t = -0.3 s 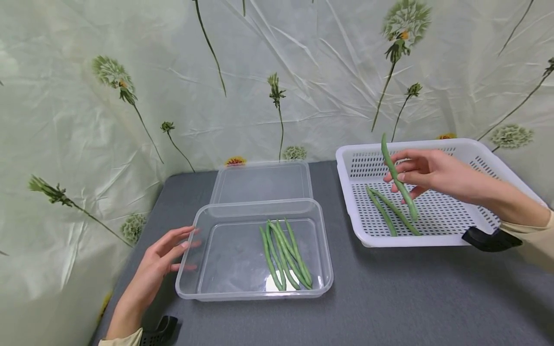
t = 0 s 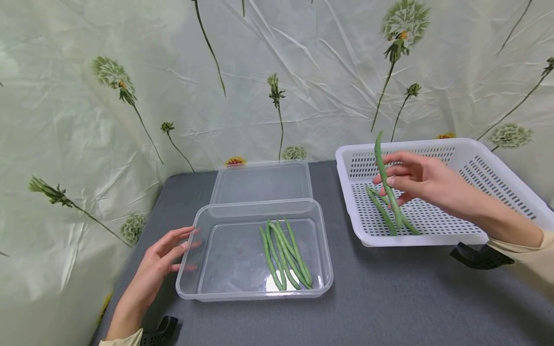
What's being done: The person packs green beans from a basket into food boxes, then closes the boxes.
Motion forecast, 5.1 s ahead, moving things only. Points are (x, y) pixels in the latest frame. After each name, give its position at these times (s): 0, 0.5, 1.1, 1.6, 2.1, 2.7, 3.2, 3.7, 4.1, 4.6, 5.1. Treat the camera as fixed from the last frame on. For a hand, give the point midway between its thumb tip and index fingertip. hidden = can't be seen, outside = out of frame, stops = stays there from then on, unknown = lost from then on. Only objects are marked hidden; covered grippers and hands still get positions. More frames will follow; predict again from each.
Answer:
green bean: (386, 181) (358, 206) (321, 212) (293, 234) (288, 243) (286, 253) stops
right hand: (381, 174) (354, 195) (314, 208) (282, 229) (274, 238) (276, 236) (288, 234) (331, 209) (354, 193) (378, 190) (386, 196)

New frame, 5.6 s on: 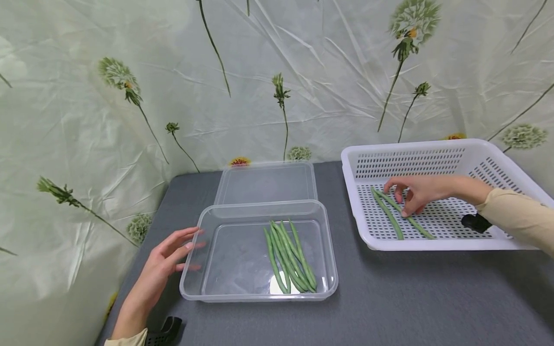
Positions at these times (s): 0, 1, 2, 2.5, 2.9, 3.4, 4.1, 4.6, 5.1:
green bean: (405, 213) (410, 197) (413, 192) (402, 201) (382, 204) (349, 206) (308, 225) (295, 239) (293, 247)
right hand: (392, 205) (396, 188) (401, 176) (392, 179) (378, 186) (347, 198) (304, 218) (286, 232) (283, 240)

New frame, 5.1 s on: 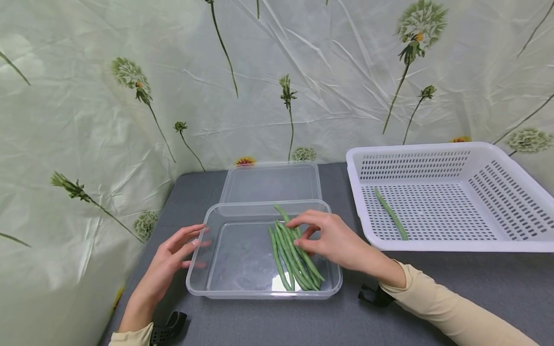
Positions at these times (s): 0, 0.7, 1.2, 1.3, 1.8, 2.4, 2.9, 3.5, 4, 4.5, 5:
green bean: (299, 245) (292, 262) stops
green bean: (393, 214) (393, 214) (393, 214) (393, 214) (393, 214) (393, 214) (393, 214) (393, 214) (392, 214) (399, 216) (408, 204)
right hand: (288, 238) (290, 236) (299, 235) (304, 234) (339, 224) (380, 206) (386, 190) (389, 197) (385, 206) (384, 207) (390, 197)

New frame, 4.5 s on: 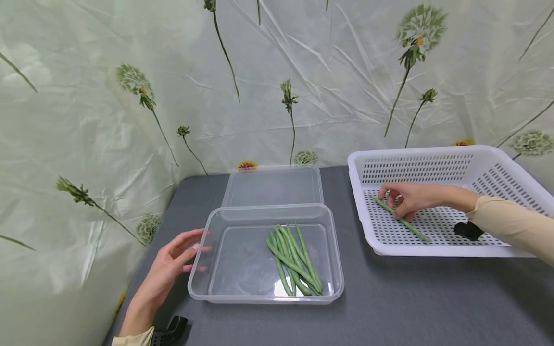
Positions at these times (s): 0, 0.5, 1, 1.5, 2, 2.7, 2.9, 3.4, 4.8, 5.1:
green bean: (401, 220) (409, 208) (414, 201) (415, 189) (400, 189) (348, 215) (335, 216) (307, 244) (303, 258) (303, 258)
right hand: (386, 210) (392, 200) (397, 187) (405, 172) (390, 170) (344, 196) (331, 202) (297, 226) (306, 225) (309, 212)

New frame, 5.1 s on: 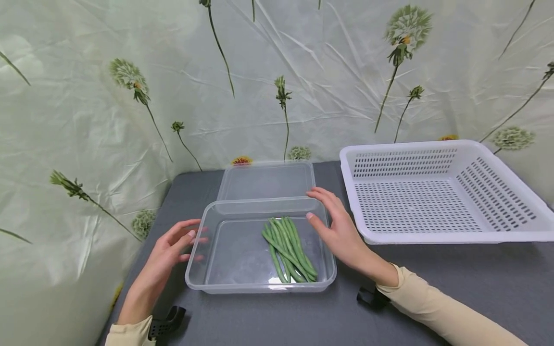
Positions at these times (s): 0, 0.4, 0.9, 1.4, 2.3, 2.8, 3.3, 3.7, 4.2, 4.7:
clear plastic box lid: (267, 185) (267, 185) (267, 185) (265, 186) (267, 165) (267, 159) (269, 156) (260, 153) (254, 161) (254, 166)
left hand: (194, 227) (193, 217) (201, 204) (212, 201) (217, 189) (215, 181) (212, 176) (200, 175) (188, 185) (184, 187)
right hand: (304, 205) (317, 190) (318, 185) (318, 188) (320, 181) (321, 180) (324, 183) (324, 179) (319, 178) (324, 181)

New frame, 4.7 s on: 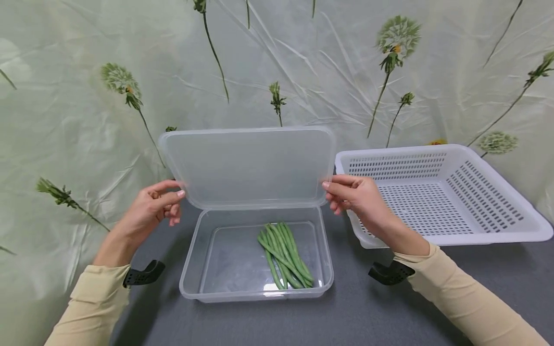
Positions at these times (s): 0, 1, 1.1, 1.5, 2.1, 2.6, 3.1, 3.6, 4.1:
clear plastic box lid: (252, 171) (254, 227) (253, 229) (253, 239) (256, 245) (257, 245) (260, 239) stops
left hand: (179, 193) (184, 214) (184, 215) (188, 226) (191, 229) (192, 231) (195, 225) (230, 239) (230, 237)
right hand: (320, 185) (316, 196) (315, 199) (312, 214) (310, 232) (310, 236) (311, 232) (290, 254) (283, 249)

